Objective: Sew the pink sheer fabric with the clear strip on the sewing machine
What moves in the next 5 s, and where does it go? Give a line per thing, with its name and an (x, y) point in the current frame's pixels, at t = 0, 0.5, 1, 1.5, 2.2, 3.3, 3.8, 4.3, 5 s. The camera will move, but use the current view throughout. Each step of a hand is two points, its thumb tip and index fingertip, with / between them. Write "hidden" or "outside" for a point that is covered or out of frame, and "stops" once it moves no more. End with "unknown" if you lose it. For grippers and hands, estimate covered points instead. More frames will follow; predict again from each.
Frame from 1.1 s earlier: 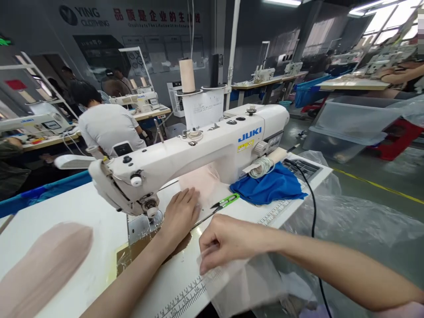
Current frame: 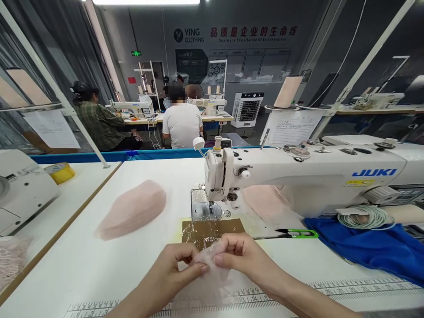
pink sheer fabric piece: (207, 279) (211, 282) (210, 296) (217, 268) (218, 248) stops
left hand: (210, 263)/(201, 274) (214, 283)/(211, 296) (200, 271)/(190, 294) (221, 242)/(209, 235) (222, 228)/(211, 225) (221, 223)/(212, 235) stops
right hand: (211, 257)/(218, 261) (199, 265)/(215, 273) (222, 266)/(229, 274) (214, 235)/(213, 234) (216, 227)/(218, 228) (219, 222)/(217, 226) (218, 222)/(216, 225) stops

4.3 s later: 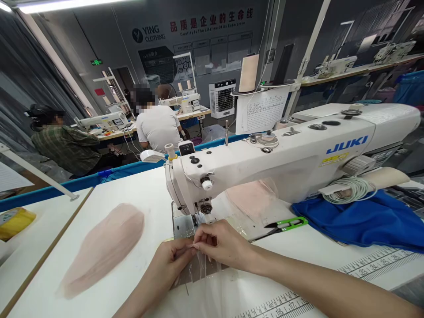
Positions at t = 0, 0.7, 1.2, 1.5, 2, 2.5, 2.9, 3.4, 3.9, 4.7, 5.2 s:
pink sheer fabric piece: (202, 272) (202, 273) (201, 275) (200, 276) (200, 271) (200, 275) (201, 276) (203, 281) (207, 260) (210, 259) (209, 257)
left hand: (200, 244)/(195, 262) (197, 245)/(197, 260) (195, 249)/(192, 265) (192, 249)/(194, 261) (189, 247)/(194, 245) (190, 248)/(193, 243) (189, 251)/(191, 242) (202, 259)/(198, 274) (193, 250)/(201, 239) (200, 248)/(201, 231) (201, 245)/(200, 229)
right hand: (195, 244)/(193, 250) (193, 246)/(195, 252) (190, 246)/(193, 251) (189, 246)/(193, 251) (195, 244)/(194, 246) (198, 246)/(194, 246) (200, 251)/(198, 254) (200, 254)/(205, 261) (201, 233)/(201, 237) (207, 231)/(207, 228) (206, 229)/(207, 227)

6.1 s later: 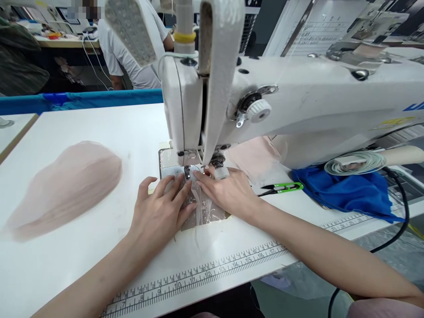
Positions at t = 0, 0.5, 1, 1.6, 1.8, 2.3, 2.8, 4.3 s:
pink sheer fabric piece: (199, 205) (199, 206) (197, 208) (192, 193) (194, 206) (195, 198) (192, 192) (190, 184)
left hand: (193, 198)/(191, 180) (193, 265)/(196, 237) (180, 207)/(187, 214) (193, 200)/(179, 218) (191, 216)/(196, 209) (187, 215)/(198, 203) (185, 202)/(194, 188) (184, 202)/(195, 190)
right hand: (201, 180)/(195, 173) (217, 218)/(212, 214) (220, 206)/(220, 213) (213, 186)/(209, 196) (210, 200)/(214, 212) (208, 203)/(208, 210) (207, 189)/(203, 196) (205, 186)/(202, 193)

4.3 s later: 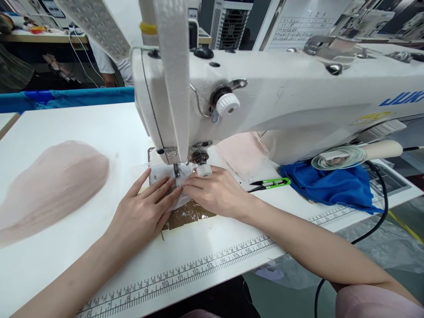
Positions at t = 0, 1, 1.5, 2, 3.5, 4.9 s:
pink sheer fabric piece: (178, 183) (176, 178) (175, 175) (175, 171) (176, 187) (184, 194)
left hand: (171, 201)/(183, 188) (171, 197)/(181, 185) (170, 191)/(180, 179) (170, 189)/(178, 177) (165, 193)/(171, 185) (181, 202)/(182, 181)
right hand: (193, 184)/(191, 192) (191, 182)/(188, 187) (191, 179)/(185, 185) (190, 177)/(187, 182) (187, 190)/(183, 195) (192, 180)/(190, 181)

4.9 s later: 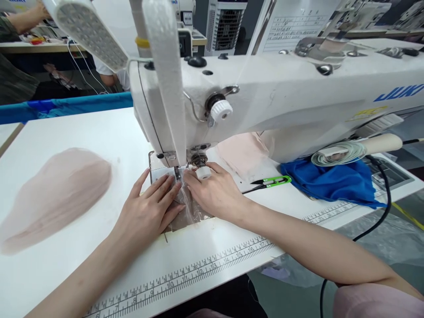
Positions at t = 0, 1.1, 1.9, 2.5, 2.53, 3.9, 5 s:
pink sheer fabric piece: (185, 196) (180, 200) (183, 202) (180, 194) (181, 194) (179, 184) (176, 176)
left hand: (183, 204)/(184, 183) (176, 206)/(184, 186) (178, 211)/(186, 197) (173, 212)/(185, 196) (173, 211)/(185, 196) (170, 199)/(184, 185) (174, 202)/(179, 188)
right hand: (193, 182)/(191, 183) (193, 196)/(196, 203) (195, 198)/(192, 206) (194, 198)/(198, 209) (194, 198)/(198, 209) (193, 187)/(191, 195) (194, 188)/(184, 189)

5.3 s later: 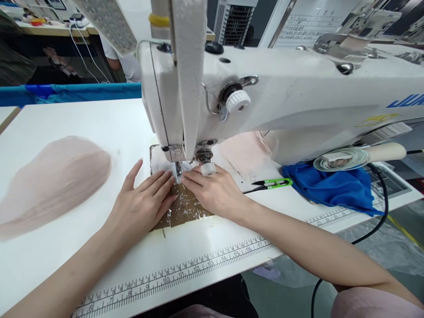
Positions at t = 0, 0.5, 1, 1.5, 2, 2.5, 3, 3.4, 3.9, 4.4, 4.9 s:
pink sheer fabric piece: (176, 170) (175, 171) (168, 173) (177, 209) (161, 223) (172, 214) (171, 222) stops
left hand: (173, 194)/(180, 178) (174, 188)/(174, 169) (174, 198)/(173, 182) (170, 201)/(165, 204) (176, 205)/(174, 189) (168, 201)/(172, 200) (175, 199)/(181, 201) (171, 195)/(174, 198) (170, 197)/(173, 201) (171, 199)/(175, 201) (171, 199)/(170, 201)
right hand: (194, 182)/(184, 180) (196, 179)/(184, 177) (201, 175)/(189, 176) (182, 192)/(185, 184) (180, 208)/(180, 207) (184, 203)/(180, 198) (181, 201)/(181, 204) (180, 199)/(175, 197) (181, 201)/(176, 196) (179, 202)/(174, 198) (179, 203)/(179, 201)

